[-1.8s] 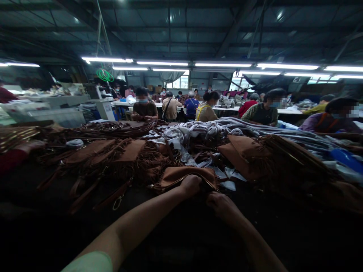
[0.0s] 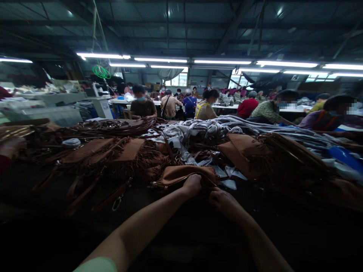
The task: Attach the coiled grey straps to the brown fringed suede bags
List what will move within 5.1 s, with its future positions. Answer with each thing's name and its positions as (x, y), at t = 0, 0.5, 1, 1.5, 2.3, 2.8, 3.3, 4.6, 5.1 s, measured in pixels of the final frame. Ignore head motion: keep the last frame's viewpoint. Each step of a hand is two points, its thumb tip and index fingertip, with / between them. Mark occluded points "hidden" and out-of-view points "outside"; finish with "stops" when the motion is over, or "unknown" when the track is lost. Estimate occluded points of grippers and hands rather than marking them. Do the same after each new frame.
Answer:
brown fringed suede bag: (188, 178) (188, 178) (187, 178) (187, 177) (186, 177) (188, 175) (188, 176) (197, 177) (188, 178)
coiled grey strap: hidden hidden hidden hidden hidden hidden hidden (212, 130) (178, 141)
right hand: (212, 200)/(210, 203) (208, 188)/(207, 193) (205, 188)/(205, 190) (206, 189)/(205, 186) (204, 186)/(202, 185) (207, 178)/(206, 179) (206, 180)/(204, 182) stops

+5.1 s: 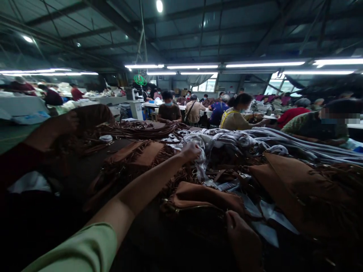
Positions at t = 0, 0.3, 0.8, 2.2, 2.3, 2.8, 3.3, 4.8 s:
coiled grey strap: (198, 153) (184, 167) (180, 165) (187, 186) (188, 186) (190, 188) stops
left hand: (198, 152)/(198, 153) (187, 167)/(186, 165) (200, 173)/(202, 172) (222, 209)/(221, 207) (222, 208)/(222, 206) (225, 205)/(227, 207) (224, 210)/(228, 212) (229, 214)/(227, 212)
right hand: (229, 215)/(228, 213) (229, 215)/(227, 213) (228, 215)/(227, 212) (223, 214)/(221, 217) (224, 213)/(222, 215) (230, 207)/(228, 207) (234, 198)/(231, 195) (228, 211)/(225, 209)

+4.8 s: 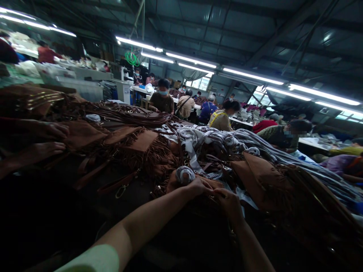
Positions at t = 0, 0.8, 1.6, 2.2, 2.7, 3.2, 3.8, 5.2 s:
brown fringed suede bag: (196, 189) (195, 190) (193, 192) (186, 191) (202, 192) (204, 191) (198, 193) (195, 191)
coiled grey strap: (185, 176) (185, 176) (185, 174) (199, 176) (191, 228) hidden hidden hidden
left hand: (216, 194)/(214, 193) (215, 197)/(210, 192) (204, 187)/(206, 183) (189, 175)/(186, 172) (199, 184)/(200, 184) (198, 193)/(200, 190) (168, 198)/(170, 191) (167, 185)/(166, 183)
right hand: (215, 192)/(212, 192) (212, 194)/(211, 194) (214, 195)/(212, 190) (204, 185)/(201, 173) (202, 229)/(189, 222) (200, 199)/(196, 190) (196, 208)/(195, 202) (220, 217)/(221, 226)

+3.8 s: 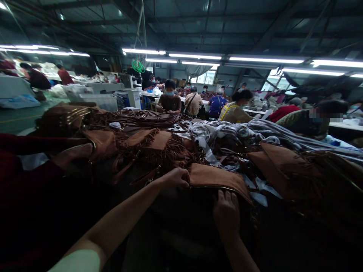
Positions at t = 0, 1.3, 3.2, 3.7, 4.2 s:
left hand: (190, 187)/(190, 181) (187, 176)/(186, 175) (237, 237)/(232, 235) (226, 271)/(221, 266) outside
right hand: (217, 195)/(215, 191) (241, 204)/(243, 211) outside unknown

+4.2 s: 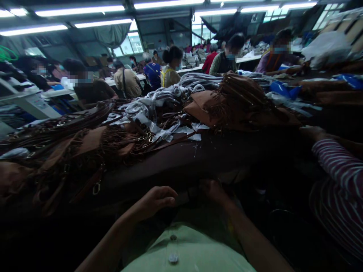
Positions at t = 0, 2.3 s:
left hand: (176, 200)/(177, 198) (182, 92)/(179, 91)
right hand: (201, 185)/(200, 183) (188, 74)/(191, 74)

